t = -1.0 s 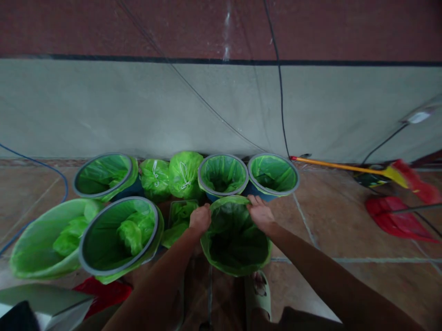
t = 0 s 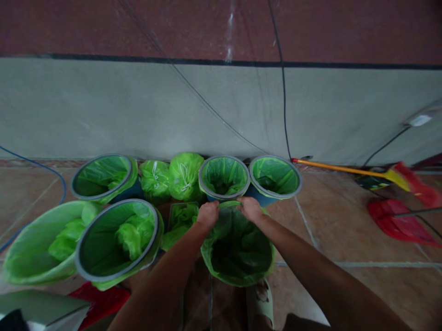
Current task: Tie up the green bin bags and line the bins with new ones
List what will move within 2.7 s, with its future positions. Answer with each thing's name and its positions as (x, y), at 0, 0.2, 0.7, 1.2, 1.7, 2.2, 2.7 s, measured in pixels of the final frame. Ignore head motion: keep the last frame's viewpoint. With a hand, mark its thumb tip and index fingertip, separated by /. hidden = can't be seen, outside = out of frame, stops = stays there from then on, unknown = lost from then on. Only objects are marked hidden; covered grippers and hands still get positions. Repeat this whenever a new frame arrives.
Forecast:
brown bin with green liner: (238, 243) (235, 247) (235, 252) stops
left hand: (217, 209)/(217, 209) (206, 219)/(206, 220) (210, 226)/(196, 216) (212, 216)/(214, 216) (209, 221)/(212, 215) (211, 224)/(212, 224) (214, 216)/(213, 217)

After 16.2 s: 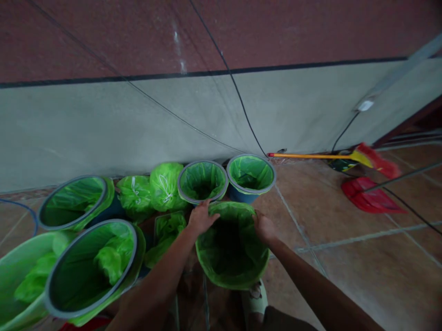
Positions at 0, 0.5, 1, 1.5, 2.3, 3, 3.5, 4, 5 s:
brown bin with green liner: (233, 245) (227, 251) (227, 253) (232, 250) (230, 251) (230, 253) (228, 248) (299, 232) (297, 171)
left hand: (218, 215)/(212, 200) (225, 209)/(228, 206) (221, 213)/(225, 204) (228, 209)/(231, 202) (215, 207)/(212, 199) (220, 212)/(220, 203) (210, 259)/(207, 248) (275, 221)/(257, 207) (243, 198)/(239, 198)
right hand: (252, 217)/(250, 215) (245, 210)/(242, 205) unknown

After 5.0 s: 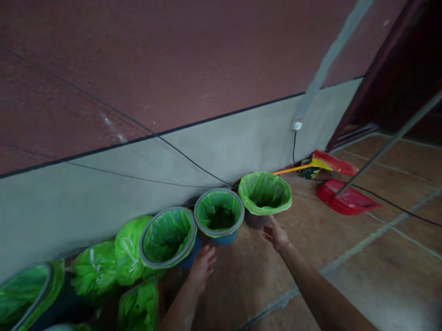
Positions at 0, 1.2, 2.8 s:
left hand: (210, 249)/(210, 247) (159, 259)/(157, 259) (160, 263)/(158, 261)
right hand: (269, 217)/(265, 223) (227, 230)/(226, 233) unknown

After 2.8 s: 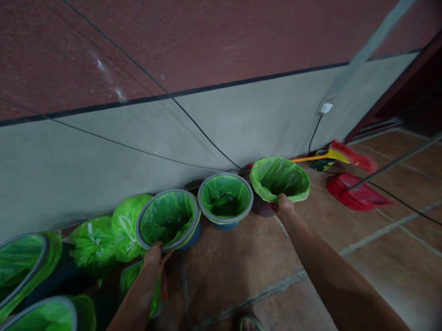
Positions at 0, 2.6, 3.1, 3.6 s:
grey-rimmed blue bin with crumpled green bag: (45, 317) outside outside (167, 325)
small rectangular bin with green bag: (137, 285) hidden hidden outside

